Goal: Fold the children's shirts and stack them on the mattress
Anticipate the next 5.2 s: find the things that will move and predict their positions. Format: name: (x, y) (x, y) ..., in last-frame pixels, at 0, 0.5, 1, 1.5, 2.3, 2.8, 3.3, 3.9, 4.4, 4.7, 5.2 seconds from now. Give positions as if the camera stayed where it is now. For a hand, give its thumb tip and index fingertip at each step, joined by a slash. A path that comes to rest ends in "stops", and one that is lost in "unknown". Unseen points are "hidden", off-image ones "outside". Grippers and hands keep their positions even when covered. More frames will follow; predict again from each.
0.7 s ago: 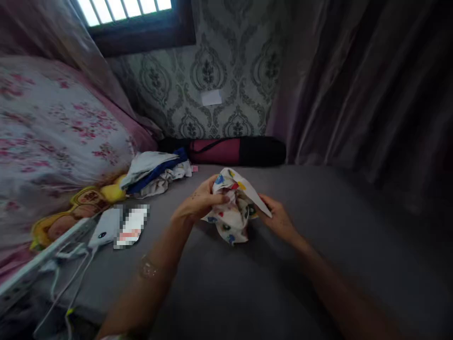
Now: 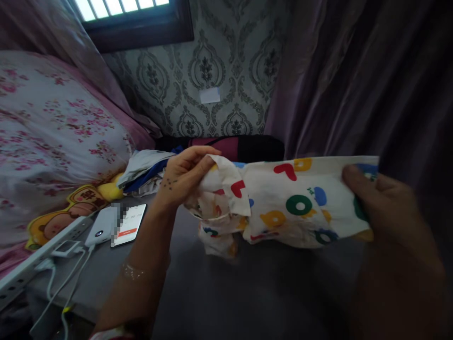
white children's shirt with colorful letter print: (273, 203) (261, 242) (256, 237) (263, 228) (263, 212) (255, 167) (255, 153) (259, 165) (254, 192) (260, 178) (252, 145)
left hand: (215, 161)/(217, 157) (256, 194)/(254, 201) (243, 183)/(245, 192) unknown
right hand: (341, 170)/(339, 186) (307, 205)/(300, 202) (265, 197)/(261, 203) (284, 187)/(283, 191) (315, 177)/(311, 176) (326, 94)/(316, 95) (302, 97)/(299, 99) (299, 102)/(299, 107) (303, 107)/(304, 109) (298, 99)/(302, 103) (314, 95)/(307, 92)

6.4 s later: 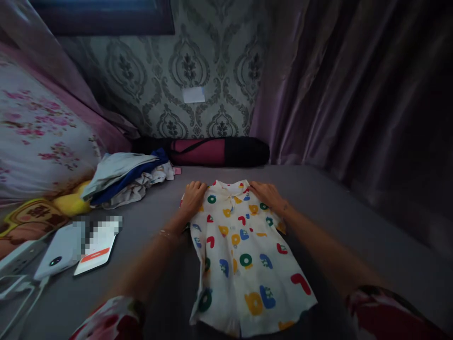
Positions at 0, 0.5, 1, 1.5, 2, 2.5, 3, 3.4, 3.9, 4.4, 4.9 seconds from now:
white children's shirt with colorful letter print: (241, 253) (232, 241) (231, 237) (230, 234) (232, 235) (230, 234) (230, 235) (229, 228) stops
left hand: (207, 190)/(207, 191) (206, 184)/(208, 184) (214, 181)/(211, 187) (215, 182)/(213, 184) (238, 187)/(240, 185) (251, 198)/(250, 190) (244, 202)/(243, 191) (208, 234)/(212, 218) (176, 249)/(170, 251) (184, 246)/(172, 252) (172, 253)/(164, 252)
right hand: (250, 189)/(251, 189) (246, 185)/(247, 185) (243, 181)/(245, 187) (240, 181)/(244, 184) (267, 195)/(271, 196) (274, 190)/(272, 190) (276, 191)/(277, 191) (249, 230)/(246, 217) (284, 243)/(283, 249) (278, 242)/(280, 248) (284, 252)/(288, 255)

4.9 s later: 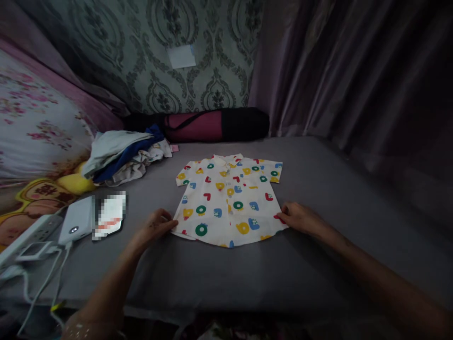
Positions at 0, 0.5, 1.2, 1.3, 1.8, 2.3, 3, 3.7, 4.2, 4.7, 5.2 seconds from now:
left hand: (178, 220)/(170, 220) (232, 205)/(229, 191) (216, 217)/(213, 200) (223, 225)/(220, 204) (212, 202)/(209, 189) (210, 204)/(210, 189) (192, 166)/(195, 172) (192, 163)/(188, 164) (179, 164)/(178, 166) (186, 165)/(186, 161) (209, 173)/(207, 168)
right hand: (280, 215)/(283, 217) (239, 208)/(234, 194) (246, 203)/(243, 191) (235, 209)/(230, 195) (220, 167)/(223, 161) (223, 161)/(228, 154) (206, 165)/(211, 158) (207, 165)/(211, 158) (206, 165)/(208, 159) (207, 164)/(207, 160) (232, 162)/(234, 155)

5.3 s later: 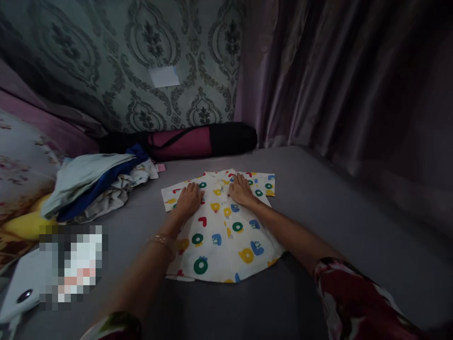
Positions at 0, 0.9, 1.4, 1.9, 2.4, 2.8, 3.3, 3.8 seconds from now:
left hand: (202, 192)/(198, 185) (207, 193)/(205, 186) (195, 239)/(195, 223) (187, 247)/(190, 238) (223, 245)/(216, 228) (233, 273)/(225, 247) outside/(238, 303) (257, 225)/(257, 220)
right hand: (230, 184)/(234, 176) (240, 190)/(239, 180) (259, 233)/(250, 213) (267, 245)/(259, 239) (235, 231)/(236, 213) (238, 271)/(232, 244) outside/(235, 322) (278, 211)/(275, 216)

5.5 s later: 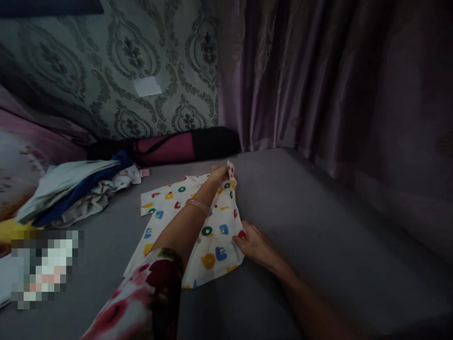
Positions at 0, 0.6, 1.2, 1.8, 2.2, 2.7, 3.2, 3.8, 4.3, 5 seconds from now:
white children's shirt with colorful letter print: (193, 227) (190, 229) (190, 228) (185, 228) (182, 227) stops
left hand: (233, 166)/(230, 168) (204, 178)/(202, 180) (201, 188)/(200, 177) (227, 259)/(229, 238) (226, 262)/(233, 242) (215, 254)/(222, 237) (197, 237)/(201, 226) (191, 234)/(193, 225) (189, 234)/(192, 225) (187, 235)/(192, 227)
right hand: (234, 238)/(236, 235) (231, 254)/(219, 249) (226, 235)/(221, 239) (211, 200)/(215, 191) (209, 188)/(215, 180) (208, 184)/(212, 177) (199, 191)/(200, 184) (211, 190)/(215, 183) (210, 211)/(216, 199) (202, 241)/(208, 225)

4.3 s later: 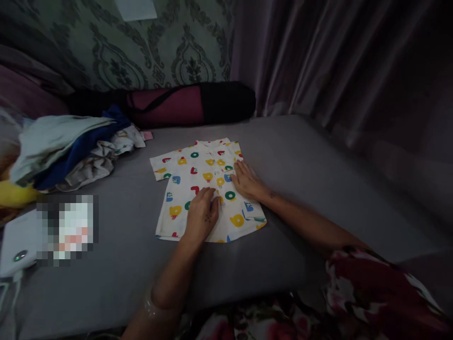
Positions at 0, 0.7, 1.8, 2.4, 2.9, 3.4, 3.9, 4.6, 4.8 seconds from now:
white children's shirt with colorful letter print: (209, 191) (209, 191) (215, 196) (212, 198) (213, 195) (212, 196) (218, 193) (224, 193) (225, 193)
left hand: (216, 198)/(217, 190) (215, 199)/(218, 192) (166, 196)/(166, 199) (168, 197)/(168, 204) (167, 198)/(167, 204) (168, 200)/(170, 204) (182, 196)/(183, 199) (197, 201)/(200, 197) (201, 206)/(204, 194)
right hand: (232, 177)/(235, 165) (230, 204)/(231, 190) (211, 148)/(215, 140) (193, 152)/(195, 147) (162, 160)/(155, 158) (169, 148)/(165, 146) (201, 138)/(198, 134) (214, 152)/(214, 138) (219, 150)/(212, 138)

